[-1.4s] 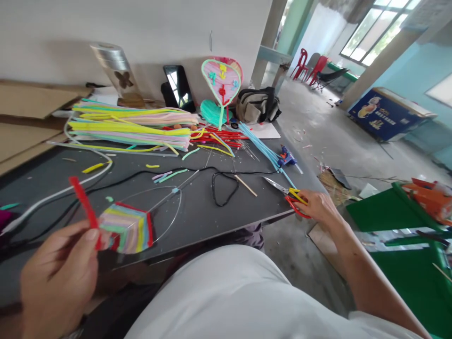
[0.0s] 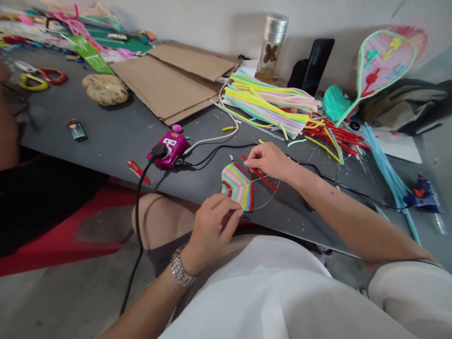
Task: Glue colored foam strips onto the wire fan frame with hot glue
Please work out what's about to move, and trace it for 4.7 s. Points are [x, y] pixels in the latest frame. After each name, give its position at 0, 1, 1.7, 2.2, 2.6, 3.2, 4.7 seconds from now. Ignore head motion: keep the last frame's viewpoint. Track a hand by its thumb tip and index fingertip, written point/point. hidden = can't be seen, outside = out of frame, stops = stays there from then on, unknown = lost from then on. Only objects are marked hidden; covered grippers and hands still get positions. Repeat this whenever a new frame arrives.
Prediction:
wire fan frame with colored stripes: [244, 186] [241, 193] [245, 191] [246, 189] [245, 190] [247, 186] [225, 184]
long red fuzzy strip: hidden hidden hidden hidden hidden [302, 157] [287, 169]
left hand: [239, 211]/[241, 214] [239, 185]/[241, 178] [237, 185]/[238, 180] [233, 180]/[233, 182] [232, 180]/[231, 181] [225, 171]/[226, 169] [174, 183]/[189, 175]
right hand: [244, 163]/[252, 168] [246, 165]/[253, 169] [341, 136]/[337, 139] [341, 138]/[335, 139] [393, 123]/[383, 126] [349, 177]/[349, 180] [301, 170]/[294, 176]

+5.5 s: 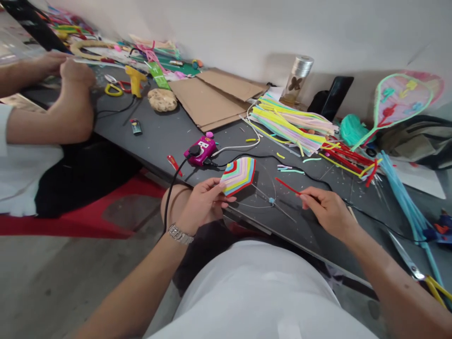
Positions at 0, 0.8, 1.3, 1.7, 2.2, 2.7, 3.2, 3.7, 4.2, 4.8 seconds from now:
wire fan frame with colored stripes: [244, 181] [229, 172] [229, 171] [239, 170] [255, 176] [257, 176] [255, 174] [258, 174] [263, 176] [268, 174]
long red fuzzy strip: [293, 189] [290, 193] [284, 188] [290, 183] [310, 196] [312, 202] [312, 172] [299, 184] [301, 176] [323, 176]
left hand: [230, 183]/[229, 183] [213, 184]/[214, 178] [216, 179]/[213, 179] [219, 177]/[217, 173] [235, 179]/[232, 174] [238, 177]/[234, 173] [239, 178]/[236, 174] [237, 177]/[231, 174] [240, 183]/[234, 177] [242, 179]/[237, 178]
right hand: [302, 196]/[302, 207] [242, 181]/[240, 184] [240, 183]/[238, 185] [253, 182]/[251, 185] [269, 189]/[260, 192] [265, 191]/[261, 194] [262, 190]/[264, 193] [262, 197]/[263, 199] [265, 187]/[265, 198] [266, 187]/[268, 196]

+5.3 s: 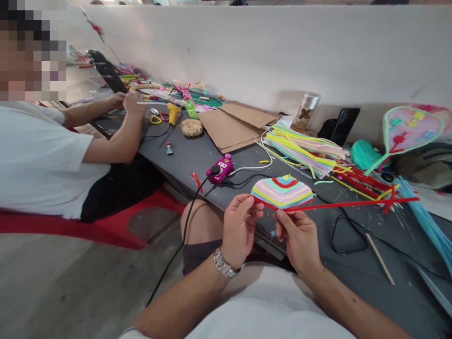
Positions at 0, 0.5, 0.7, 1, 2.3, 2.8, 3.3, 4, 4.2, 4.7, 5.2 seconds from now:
wire fan frame with colored stripes: [282, 197] [283, 198] [284, 197] [288, 197] [287, 194] [275, 194] [272, 197] [273, 196] [274, 196] [275, 198] [281, 197]
long red fuzzy strip: [332, 205] [340, 209] [348, 214] [357, 218] [336, 205] [309, 199] [278, 210] [342, 228] [345, 229] [299, 205] [303, 207]
left hand: [256, 198]/[252, 200] [256, 198]/[250, 198] [257, 195]/[248, 196] [260, 191]/[251, 191] [264, 197]/[260, 197] [280, 207]/[273, 210] [277, 210]/[269, 213] [280, 211]/[274, 210] [281, 211]/[273, 212] [282, 212]/[273, 214] [285, 212]/[276, 212]
right hand: [278, 210]/[279, 216] [278, 211]/[278, 218] [277, 212]/[277, 219] [279, 211]/[277, 220] [282, 206]/[280, 216] [283, 211]/[278, 216] [286, 214]/[281, 219] [290, 214]/[283, 213] [291, 214]/[283, 213] [312, 204]/[311, 205] [317, 206]/[315, 207]

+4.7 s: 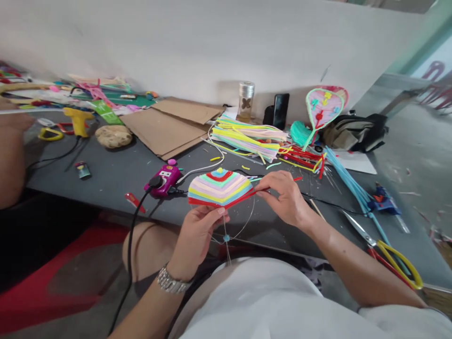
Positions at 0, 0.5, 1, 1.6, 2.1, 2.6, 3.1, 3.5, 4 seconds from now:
wire fan frame with colored stripes: [221, 196] [226, 194] [229, 198] [219, 193] [211, 186] [211, 186] [214, 188] stops
long red fuzzy strip: [246, 196] [249, 197] [253, 204] [242, 194] [235, 188] [236, 187] [241, 183] [239, 187] [238, 190]
left hand: [229, 209]/[224, 212] [231, 208]/[225, 210] [233, 213]/[227, 216] [221, 206]/[218, 210] [219, 200]/[215, 204] [220, 201]/[217, 202] [223, 202]/[220, 204] stops
right hand: [258, 191]/[257, 192] [261, 192]/[260, 193] [264, 203]/[265, 200] [252, 188]/[254, 187] [250, 181]/[246, 180] [248, 181]/[253, 181] [246, 179]/[249, 179] [247, 180]/[249, 176] [247, 181]/[248, 182]

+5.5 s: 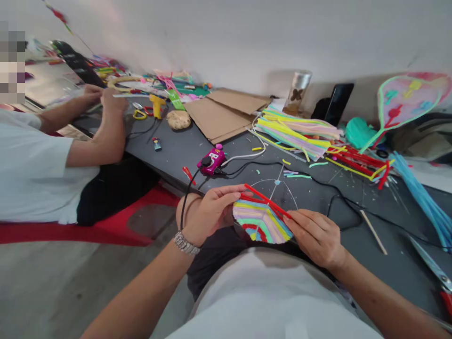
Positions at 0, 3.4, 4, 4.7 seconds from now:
long red fuzzy strip: [272, 204] [275, 223] [268, 227] [265, 217]
blue hot glue gun: hidden [295, 188] [272, 191] [274, 189]
right hand: [293, 229]/[280, 223] [283, 197]/[285, 197] [270, 203]/[274, 205] [269, 203]/[271, 203]

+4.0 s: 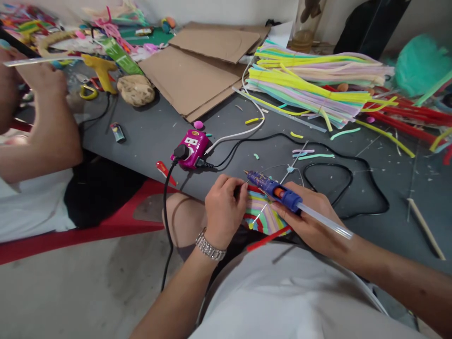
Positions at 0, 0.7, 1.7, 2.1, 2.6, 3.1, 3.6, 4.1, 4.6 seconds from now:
long red fuzzy strip: [275, 235] [271, 223] [275, 235] [274, 237] stops
left hand: [243, 184]/[244, 188] [248, 194]/[245, 183] [247, 199]/[239, 198] stops

